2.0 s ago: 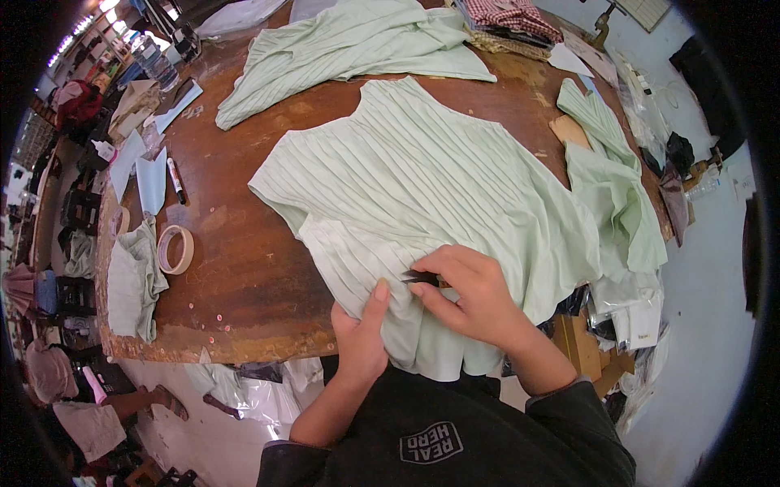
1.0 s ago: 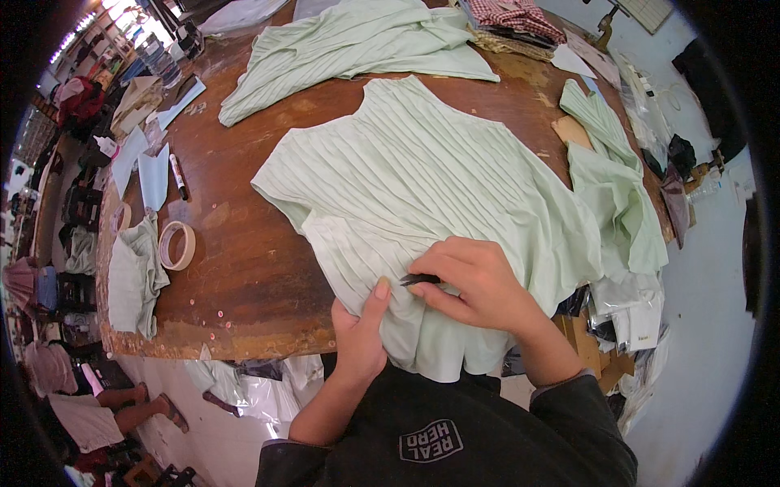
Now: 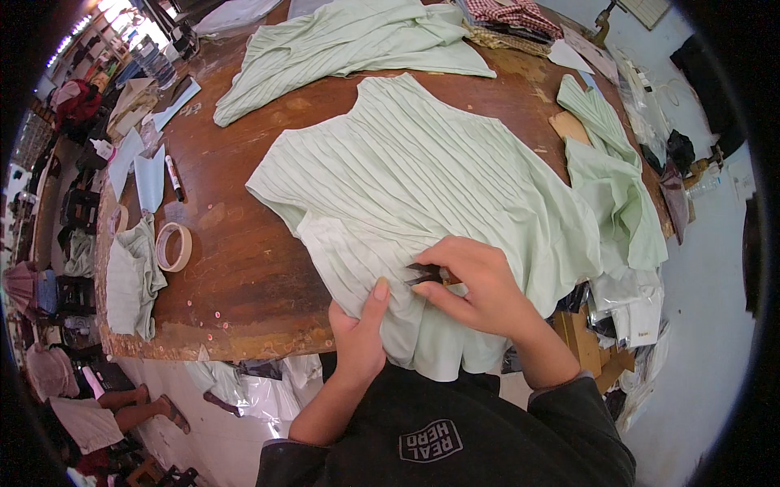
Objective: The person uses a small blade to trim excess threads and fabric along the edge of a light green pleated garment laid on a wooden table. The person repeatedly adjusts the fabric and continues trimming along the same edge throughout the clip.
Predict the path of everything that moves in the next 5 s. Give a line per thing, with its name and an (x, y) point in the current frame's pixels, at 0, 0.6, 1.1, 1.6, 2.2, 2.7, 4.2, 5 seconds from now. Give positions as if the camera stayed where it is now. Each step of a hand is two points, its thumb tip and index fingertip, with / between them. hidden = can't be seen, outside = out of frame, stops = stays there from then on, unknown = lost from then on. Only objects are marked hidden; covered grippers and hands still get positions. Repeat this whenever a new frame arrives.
small black and yellow thread snips: (434, 274) (435, 306) (437, 311) (438, 314) (433, 315) (417, 327) (448, 266) (426, 284)
left hand: (382, 285)/(364, 258) (387, 286)/(377, 268) (387, 288)/(378, 270) (386, 290)/(380, 272) (388, 299)/(367, 269) (386, 294)/(380, 262) (403, 294)/(377, 257) unknown
right hand: (420, 287)/(421, 267) (429, 293)/(417, 305) (426, 292)/(417, 306) (424, 291)/(417, 308) (427, 308)/(416, 308) (414, 330)/(396, 293) (432, 283)/(432, 260) (424, 292)/(425, 274)

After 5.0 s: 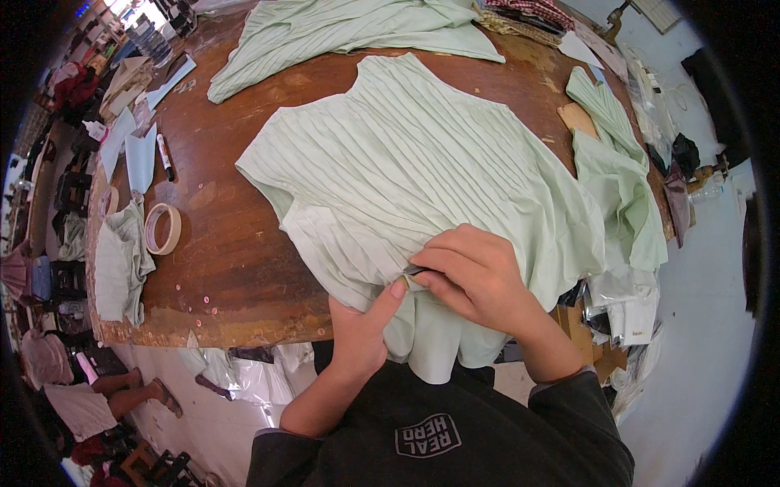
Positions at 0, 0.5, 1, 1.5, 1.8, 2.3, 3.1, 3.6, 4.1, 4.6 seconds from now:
small black and yellow thread snips: (425, 273) (427, 274) (455, 282) (419, 268) (441, 275) (423, 270) (424, 272) (440, 273) (453, 288) (447, 295)
right hand: (423, 281)/(424, 262) (424, 282)/(426, 263) (439, 295)/(436, 267) (417, 278)/(402, 253) (426, 286)/(432, 257) (431, 282)/(428, 261) (437, 282)/(430, 262) (434, 284)/(433, 257) (424, 301)/(426, 269) (429, 293)/(423, 273)

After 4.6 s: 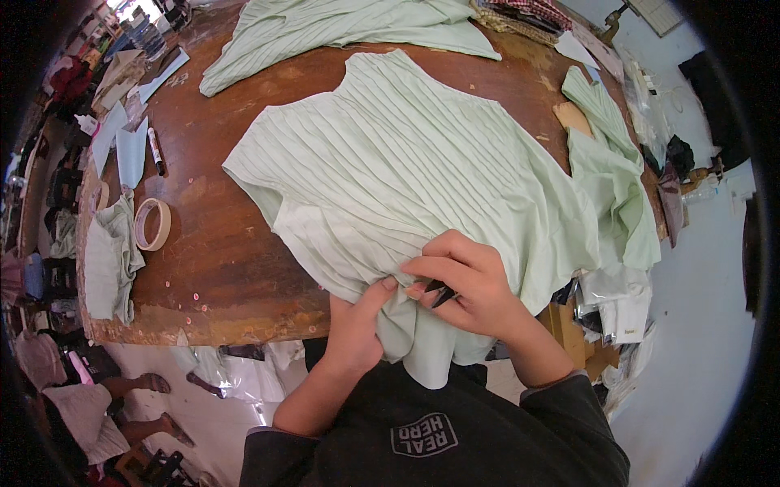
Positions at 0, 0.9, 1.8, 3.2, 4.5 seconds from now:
small black and yellow thread snips: (441, 292) (431, 277) (432, 312) (452, 295) (434, 284)
right hand: (422, 290)/(416, 269) (424, 285)/(422, 263) (426, 295)/(410, 291) (425, 293)/(417, 263) (441, 274)/(426, 267)

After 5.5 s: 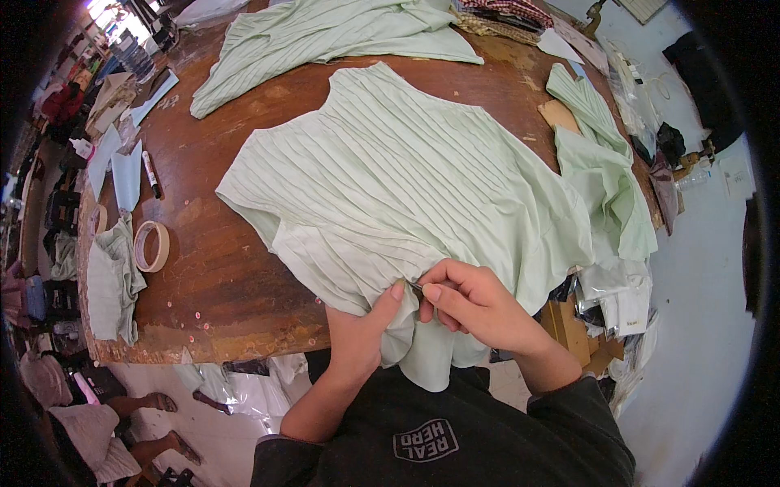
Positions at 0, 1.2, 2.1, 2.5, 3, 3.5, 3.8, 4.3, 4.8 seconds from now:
small black and yellow thread snips: (425, 296) (431, 296) (461, 264) (422, 327) (431, 300) (456, 288) (442, 289) (461, 281) (453, 277)
left hand: (398, 285)/(368, 250) (401, 287)/(369, 252) (394, 299)/(359, 253) (384, 298)/(360, 263) (392, 285)/(362, 253) (390, 283)/(363, 254) (392, 287)/(364, 257) (400, 288)/(373, 255) (397, 296)/(361, 254)
right hand: (427, 289)/(421, 295) (420, 291)/(417, 292) (433, 263)/(430, 245) (405, 318)/(397, 297) (417, 294)/(410, 275) (432, 281)/(429, 266) (419, 284)/(419, 272) (435, 292)/(436, 268) (426, 285)/(425, 265)

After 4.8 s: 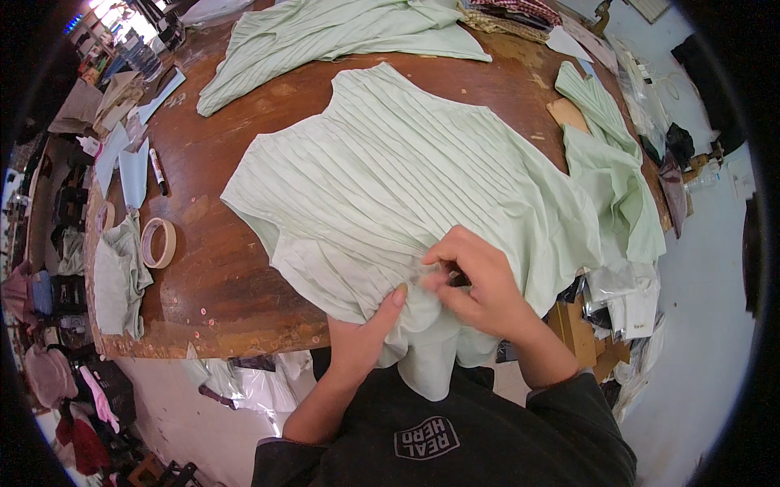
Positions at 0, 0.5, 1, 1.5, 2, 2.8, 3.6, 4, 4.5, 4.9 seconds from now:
small black and yellow thread snips: (457, 278) (456, 268) (444, 284) (435, 286) (441, 283) (479, 280) (461, 292) (457, 297) (450, 299) (451, 295)
left hand: (401, 295)/(366, 253) (401, 290)/(378, 257) (401, 290)/(376, 258) (403, 292)/(376, 257) (403, 294)/(374, 257) (405, 290)/(374, 256) (406, 296)/(386, 268) (405, 295)/(382, 265) stops
right hand: (430, 285)/(429, 265) (432, 271)/(436, 253) (435, 298)/(434, 273) (424, 298)/(423, 278) (427, 293)/(425, 274) (453, 278)/(452, 259) (443, 291)/(438, 276) (438, 294)/(432, 282) (430, 299)/(426, 284) (429, 297)/(429, 285)

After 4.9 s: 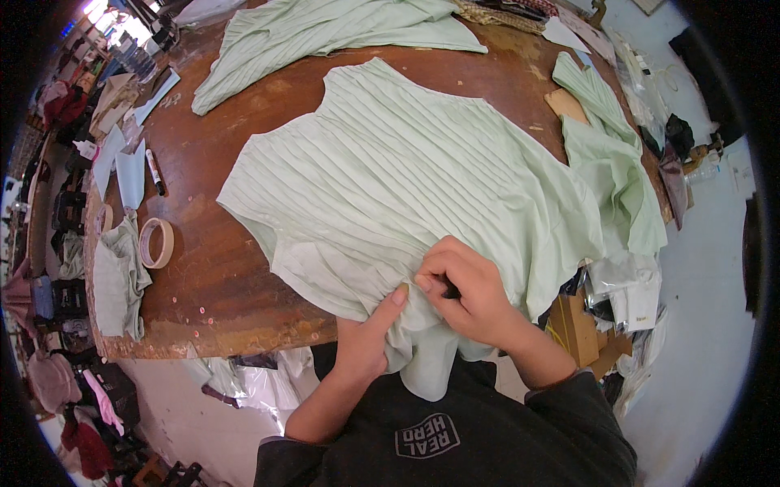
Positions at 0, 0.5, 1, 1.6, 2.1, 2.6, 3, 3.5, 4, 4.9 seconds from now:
small black and yellow thread snips: (450, 289) (446, 279) (424, 287) (420, 294) (418, 295) (480, 220) (494, 219) (417, 223) (455, 248) (428, 280)
left hand: (402, 292)/(376, 257) (397, 294)/(374, 258) (396, 302)/(373, 263) (394, 305)/(375, 265) (394, 305)/(375, 265) (388, 313)/(365, 272) (392, 301)/(369, 261) (402, 303)/(382, 257) (374, 284)/(354, 243) (376, 278)/(380, 261)
right hand: (428, 291)/(428, 279) (435, 297)/(439, 268) (425, 298)/(427, 276) (418, 306)/(420, 284) (421, 304)/(422, 286) (441, 204)/(441, 205) (442, 204)/(451, 187) (391, 221)/(396, 203) (415, 253)/(426, 236) (397, 288)/(415, 276)

